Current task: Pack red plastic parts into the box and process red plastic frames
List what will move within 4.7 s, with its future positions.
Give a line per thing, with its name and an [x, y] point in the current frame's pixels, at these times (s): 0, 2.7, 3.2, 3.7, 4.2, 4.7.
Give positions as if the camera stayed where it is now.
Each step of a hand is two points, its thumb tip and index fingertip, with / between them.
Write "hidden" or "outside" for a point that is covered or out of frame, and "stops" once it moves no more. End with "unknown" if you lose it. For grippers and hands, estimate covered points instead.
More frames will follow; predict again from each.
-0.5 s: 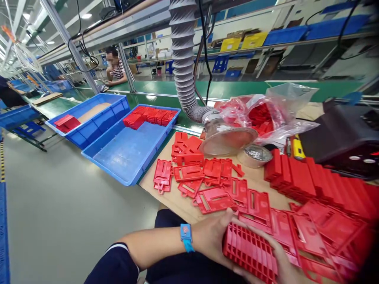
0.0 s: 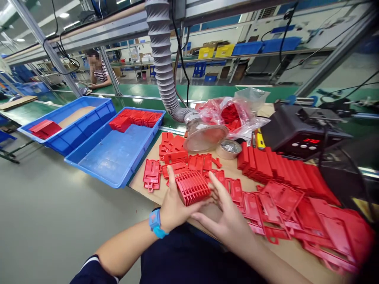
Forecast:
stack of red plastic plates: [192, 188] [124, 122] stops
stack of red plastic plates: hidden hidden hidden [347, 228] outside outside
left hand: [205, 204]/[165, 167] [133, 126]/[125, 114] [125, 147]/[127, 128] [194, 200]/[215, 184] outside outside/[367, 220]

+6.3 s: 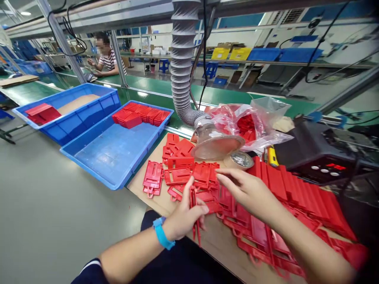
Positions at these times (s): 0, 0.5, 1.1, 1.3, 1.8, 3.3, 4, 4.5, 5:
stack of red plastic plates: [195, 213] [152, 211] [145, 195] [144, 195] [137, 191] [131, 186] [140, 191] [136, 190] [137, 191]
left hand: [211, 209]/[194, 182] [162, 202]/[169, 200] [141, 204]/[146, 178] [140, 203]/[146, 177] [135, 200]/[137, 172] [130, 171]/[138, 167] [138, 177]/[151, 174] [136, 178]/[148, 174] [137, 178]/[148, 174]
right hand: [219, 177]/[211, 175] [176, 166]/[173, 165] [164, 186]/[164, 188] [163, 172]/[162, 169] [163, 156]/[159, 143] [148, 170]/[142, 144] [164, 149]/[165, 135] [166, 148]/[165, 128] unknown

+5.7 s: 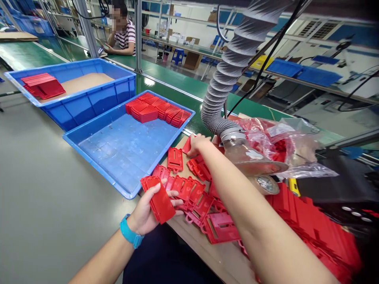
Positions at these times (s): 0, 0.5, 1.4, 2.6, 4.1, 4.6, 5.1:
stack of red plastic plates: [159, 200] [168, 200] [165, 214] [173, 205] [168, 200] [164, 200] [156, 203]
left hand: [160, 184]/[168, 183] [166, 185]/[179, 187] [165, 197]/[181, 204] [173, 188]/[182, 189] [178, 199]/[185, 193] [174, 203]/[175, 186] [166, 206]/[169, 185]
right hand: [188, 152]/[192, 135] [188, 186]/[174, 163] [204, 155]/[200, 154] [237, 171]/[227, 165] [225, 161]/[201, 160] [190, 162]/[188, 161] [192, 126]/[192, 127]

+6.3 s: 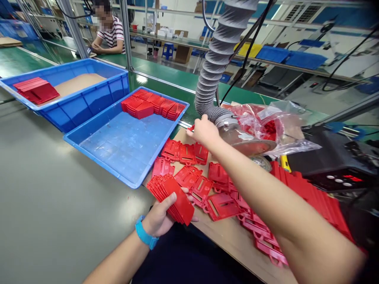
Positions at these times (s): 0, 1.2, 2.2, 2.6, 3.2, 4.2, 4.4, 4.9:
stack of red plastic plates: [173, 199] outside outside [269, 270] [287, 282] outside outside outside
left hand: [174, 193]/[186, 191] outside outside/[272, 233] outside/[264, 230] outside/[282, 244] [334, 272]/outside outside [324, 282]/outside
right hand: [187, 130]/[196, 125] outside/[336, 275] outside outside [374, 243]/[362, 222] outside outside [377, 243]/[355, 219]

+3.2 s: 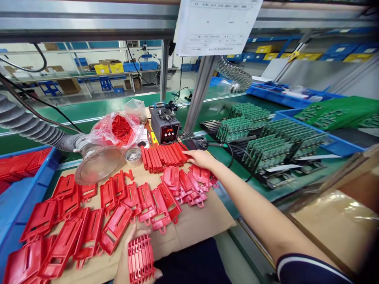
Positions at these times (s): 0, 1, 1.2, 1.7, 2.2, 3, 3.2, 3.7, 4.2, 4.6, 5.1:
stack of red plastic plates: [141, 259] [150, 237] [157, 255] [151, 256] [139, 251] [148, 232] [153, 236] [146, 240] [142, 235] [142, 220] [149, 220]
left hand: [157, 271]/[135, 225] [147, 222]/[164, 229] [157, 238]/[173, 238] [146, 237]/[169, 241] [133, 229]/[155, 232] [144, 213]/[157, 209] [145, 223]/[157, 211] [134, 226]/[159, 215] [131, 221]/[153, 217] [132, 211]/[150, 206] [153, 216]/[150, 199]
right hand: [189, 159]/[182, 152] [189, 226]/[176, 245] [174, 228]/[167, 243] [184, 161]/[175, 155] [183, 159]/[177, 152] [159, 195]/[147, 192] [153, 206]/[142, 198] [181, 165]/[174, 154] [184, 154]/[179, 150] [175, 152]/[168, 147] [147, 196]/[138, 186]

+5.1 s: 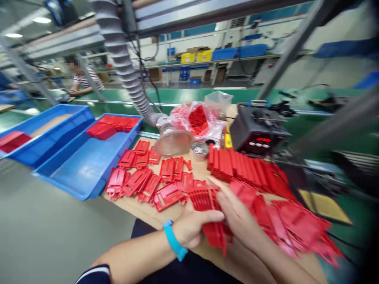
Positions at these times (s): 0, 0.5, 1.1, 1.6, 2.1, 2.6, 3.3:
stack of red plastic plates: [210, 215] [215, 209] [173, 196] [176, 192] [170, 180] [161, 176] [137, 175]
left hand: [223, 216]/[217, 198] [238, 228]/[227, 196] [185, 204]/[188, 185] [190, 204]/[189, 177] [180, 198]/[185, 174] [151, 187]/[167, 163] [140, 180]/[130, 150]
right hand: [215, 193]/[206, 179] [214, 187]/[211, 180] [170, 183]/[172, 170] [170, 181]/[177, 168] unknown

